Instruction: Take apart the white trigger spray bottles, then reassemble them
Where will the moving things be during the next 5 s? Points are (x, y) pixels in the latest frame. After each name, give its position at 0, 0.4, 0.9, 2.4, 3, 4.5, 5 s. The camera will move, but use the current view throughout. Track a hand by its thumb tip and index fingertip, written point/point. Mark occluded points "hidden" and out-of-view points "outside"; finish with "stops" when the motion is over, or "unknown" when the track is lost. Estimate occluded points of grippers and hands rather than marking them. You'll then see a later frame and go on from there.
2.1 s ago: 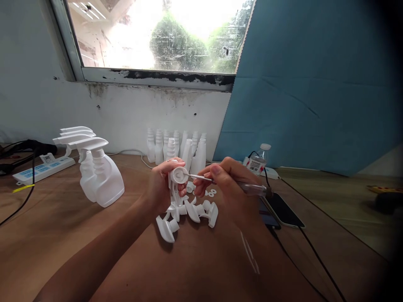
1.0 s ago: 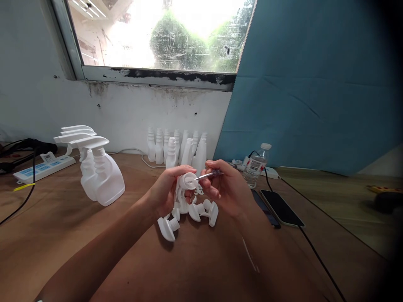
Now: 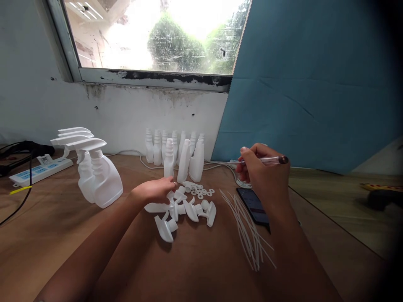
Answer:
clear-handled screwdriver: (259, 161) (271, 161) (297, 163) (288, 175) (284, 154) hidden hidden
white trigger spray head: (161, 183) (151, 188) (131, 198) stops
white trigger spray head: (88, 145) (91, 146) (95, 147) (275, 141) (245, 126) hidden hidden
white plastic bottle: (106, 182) (106, 182) (104, 184) (218, 185) (202, 184) (148, 162) (153, 161)
left hand: (170, 202)/(174, 196) (138, 152)/(137, 144) (102, 149)/(100, 144) (214, 217)/(214, 175) (204, 220)/(213, 163) (156, 158)/(149, 153) (160, 169)/(155, 159)
right hand: (241, 150)/(244, 163) (248, 148)/(250, 163) (269, 144)/(268, 162) (242, 154)/(255, 157) (252, 161)/(258, 148) unknown

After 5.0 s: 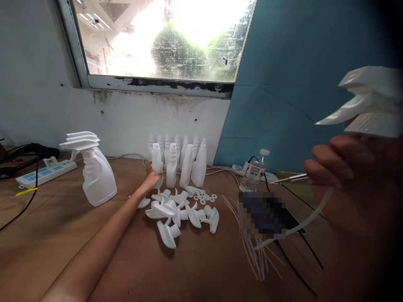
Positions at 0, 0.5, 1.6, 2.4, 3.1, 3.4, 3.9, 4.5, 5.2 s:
clear-handled screwdriver: hidden hidden (239, 196) (273, 159) (250, 203) (214, 213) (223, 203) (236, 188) (214, 173)
white trigger spray head: hidden hidden (191, 180) (183, 175) (185, 178) (172, 173) (174, 173) (178, 178) (188, 186)
small white ring gasket: hidden hidden hidden (191, 177) (193, 179) (180, 170) (181, 172) (181, 180) (192, 180)
left hand: (163, 174)/(158, 163) (159, 167)/(154, 157) (201, 177)/(198, 183) (189, 163)/(190, 181) (189, 168)/(191, 182) (174, 163)/(177, 177) (175, 165)/(177, 179) (184, 169)/(185, 184) (193, 179)/(194, 185)

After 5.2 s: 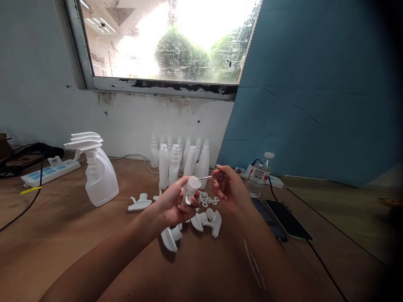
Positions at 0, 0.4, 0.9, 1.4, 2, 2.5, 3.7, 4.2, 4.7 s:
clear-handled screwdriver: (217, 176) (221, 176) (219, 179) (232, 172) (279, 166) (312, 173) hidden hidden hidden
white trigger spray head: (191, 189) (196, 194) (194, 194) (183, 185) (168, 217) (148, 260) stops
small white ring gasket: (195, 182) (200, 187) (199, 187) (214, 174) hidden hidden hidden hidden hidden
white trigger spray head: (85, 147) (85, 147) (85, 147) (85, 147) (85, 147) (85, 147) (237, 186) (287, 186) outside
white plastic bottle: (101, 181) (101, 181) (101, 181) (101, 181) (101, 181) (100, 181) (177, 198) (135, 166) (153, 167)
left hand: (196, 182)/(197, 188) (200, 185)/(203, 192) (198, 180)/(200, 190) (195, 189)/(186, 189) (180, 198)/(182, 190) (100, 193)/(83, 190) (150, 189)/(155, 179) (130, 174)/(134, 176) (157, 180)/(149, 175)
right hand: (217, 165)/(215, 174) (219, 167)/(220, 176) (214, 169)/(216, 177) (233, 164)/(232, 170) (265, 156)/(259, 167) (298, 148)/(279, 170) (223, 201)/(218, 187) unknown

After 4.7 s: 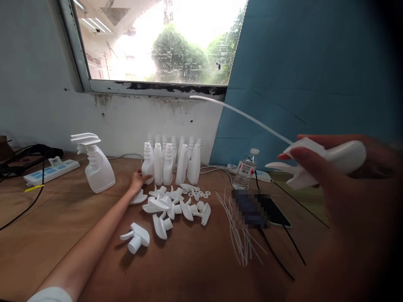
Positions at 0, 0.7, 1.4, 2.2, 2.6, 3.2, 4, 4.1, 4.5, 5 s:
clear-handled screwdriver: hidden (215, 182) (213, 168) (229, 166) (243, 171) (226, 174) (216, 176) (220, 171) (222, 171) (218, 171)
white trigger spray head: (318, 164) (209, 165) (192, 169) (184, 174) (180, 176) (181, 165) (183, 169) (182, 170) (188, 179) (185, 179)
thin white dip tube: (244, 113) (174, 118) (231, 123) (207, 146) hidden hidden hidden hidden hidden hidden
small white ring gasket: hidden hidden hidden hidden hidden (178, 165) (182, 168) (184, 171) (189, 179) (188, 178)
left hand: (153, 176)/(145, 172) (198, 153)/(211, 154) (193, 174)/(202, 180) (191, 202)/(186, 205) (194, 185)/(187, 168) (196, 173)/(183, 163) (192, 172)/(184, 172) (196, 176)/(187, 173) (204, 191)/(194, 185) (205, 193)/(193, 192)
right hand: (283, 153)/(296, 144) (199, 166)/(202, 155) (211, 153)/(202, 169) (216, 163)/(230, 178) (227, 170)/(241, 182) (217, 160)/(210, 172) (202, 168)/(203, 180) (212, 159)/(212, 173) (215, 160)/(218, 173) unknown

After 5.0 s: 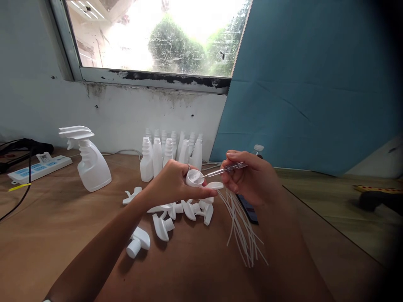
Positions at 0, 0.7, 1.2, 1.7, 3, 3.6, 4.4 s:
clear-handled screwdriver: (233, 170) (225, 171) (232, 168) (215, 178) (239, 170) (310, 161) (291, 178)
white trigger spray head: (200, 180) (193, 173) (165, 183) (163, 188) stops
small white ring gasket: (195, 177) (188, 161) hidden hidden hidden hidden hidden
white trigger spray head: (78, 135) (78, 135) (78, 135) (78, 135) (197, 165) (292, 141) (270, 158)
white plastic bottle: (94, 169) (94, 169) (94, 169) (94, 169) (178, 222) (227, 181) (201, 191)
left hand: (217, 195)/(201, 193) (207, 178)/(190, 184) (167, 193)/(161, 190) (160, 176)/(159, 163) (182, 154)/(176, 141) (235, 216)/(215, 161) (187, 214)/(205, 180)

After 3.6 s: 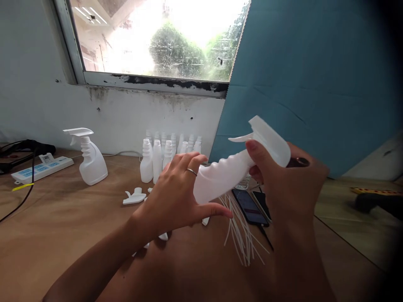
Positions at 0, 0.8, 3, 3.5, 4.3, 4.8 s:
clear-handled screwdriver: (296, 162) (277, 176) hidden (246, 166) (258, 175) (324, 178)
white trigger spray head: (266, 143) (251, 157) hidden (226, 164) (236, 165) (368, 147)
white plastic bottle: (219, 179) (196, 188) (137, 161) stops
thin white dip tube: hidden hidden hidden (195, 224) (162, 245) (201, 247)
left hand: (229, 212)/(211, 161) (185, 211)/(202, 179) (136, 160)/(131, 149) (199, 170)/(207, 151) (208, 192)/(211, 204) (232, 203)/(230, 196)
right hand: (249, 144)/(255, 154) (229, 183)/(235, 162) unknown

